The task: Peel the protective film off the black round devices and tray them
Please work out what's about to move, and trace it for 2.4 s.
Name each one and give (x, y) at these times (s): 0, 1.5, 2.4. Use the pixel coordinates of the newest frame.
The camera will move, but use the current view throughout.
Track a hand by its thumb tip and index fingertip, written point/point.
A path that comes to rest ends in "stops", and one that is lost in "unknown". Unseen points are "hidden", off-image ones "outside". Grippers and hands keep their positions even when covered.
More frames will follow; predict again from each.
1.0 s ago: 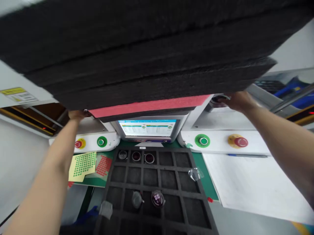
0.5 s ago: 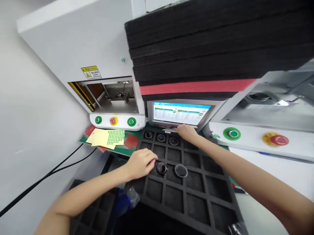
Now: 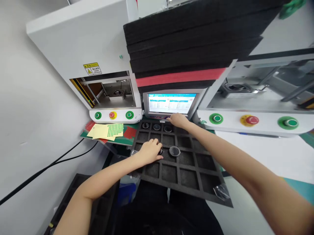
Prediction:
black round smartwatch: (160, 151) (179, 185) (182, 186)
left hand: (161, 158)/(160, 149) (174, 184)/(181, 176) (178, 184)/(186, 180)

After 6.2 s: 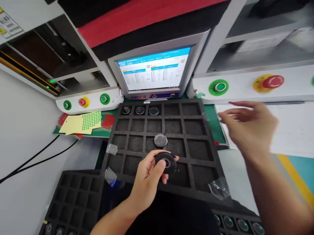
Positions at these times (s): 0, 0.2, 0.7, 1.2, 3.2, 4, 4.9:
black round smartwatch: (165, 163) (164, 159) (165, 164) (168, 165) (172, 111) stops
black round smartwatch: (160, 140) (160, 140) (160, 140) (160, 140) (154, 155) (164, 196) (170, 200)
clear protective film: (212, 117) (208, 158) (169, 171) (172, 170) hidden hidden hidden
left hand: (168, 157)/(170, 157) (170, 154)/(169, 158) (154, 161)/(171, 157) (168, 165)/(177, 158) (163, 152)/(158, 146) (167, 204)/(173, 192) (172, 207)/(180, 196)
right hand: (214, 112)/(229, 107) (219, 151)/(244, 144) (176, 169)/(190, 163) (176, 170)/(198, 162) unknown

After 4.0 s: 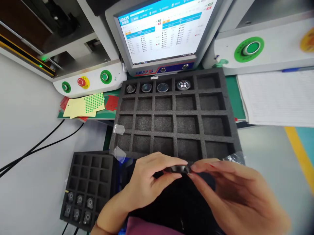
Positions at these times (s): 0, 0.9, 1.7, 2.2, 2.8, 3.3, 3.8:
black round smartwatch: (179, 169) (186, 173) (186, 170) (167, 145) (188, 152) (192, 155) (186, 150)
clear protective film: (235, 159) (235, 159) (235, 159) (238, 160) (216, 172) (190, 161) (190, 154)
left hand: (182, 176)/(189, 165) (189, 179)/(197, 168) (193, 175)/(199, 165) (172, 143)/(170, 141) (191, 148)/(190, 149) (183, 157)/(198, 148) (185, 148)/(186, 149)
right hand: (193, 175)/(211, 166) (200, 174)/(221, 184) (199, 192)/(219, 189) (244, 157)/(278, 149) (228, 168)/(270, 150) (199, 160)/(224, 144) (211, 151)/(250, 146)

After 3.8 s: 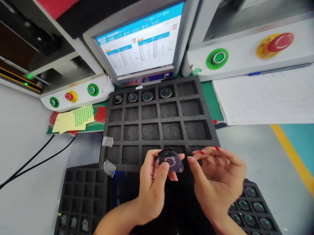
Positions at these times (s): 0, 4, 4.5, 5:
black round smartwatch: (169, 160) (183, 96) stops
black round smartwatch: (86, 225) (150, 176) (157, 177) (153, 173)
clear protective film: hidden (155, 177) (163, 180) (166, 179)
left hand: (165, 161)/(168, 160) (150, 182)/(153, 168) (156, 188)/(157, 171) (153, 180)/(153, 164)

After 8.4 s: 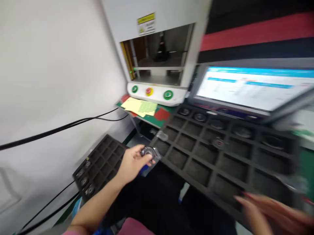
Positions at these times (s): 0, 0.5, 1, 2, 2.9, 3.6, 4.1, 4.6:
black round smartwatch: (149, 155) (221, 191) (238, 195) (284, 201) (290, 228) (289, 231) (290, 230) (288, 228)
clear protective film: (153, 155) (219, 192) (219, 194) (311, 205) stops
left hand: (149, 153)/(149, 151) (226, 199)/(231, 191) (228, 181)/(233, 191) (313, 203)/(308, 203) outside (306, 234)/outside (296, 228)/outside (286, 219)/outside

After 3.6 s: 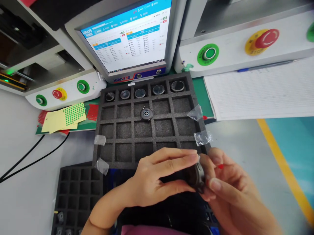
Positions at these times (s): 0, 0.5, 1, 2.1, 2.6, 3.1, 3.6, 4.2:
black round smartwatch: (197, 176) (197, 175) (195, 173) (191, 171) (191, 173) (187, 171) (181, 167) (190, 184)
left hand: (196, 192)/(208, 154) (191, 188)/(208, 157) (186, 183)/(205, 156) (183, 179)/(198, 164) (183, 180)/(199, 164) (184, 187)/(199, 156) (185, 177)/(195, 175) (190, 194)/(194, 182)
right hand: (205, 176)/(213, 170) (208, 177)/(213, 170) (204, 176)/(214, 173) (197, 174)/(213, 170) (198, 174)/(214, 170) (199, 176)/(189, 149) (190, 166)/(197, 156) (199, 183)/(216, 173)

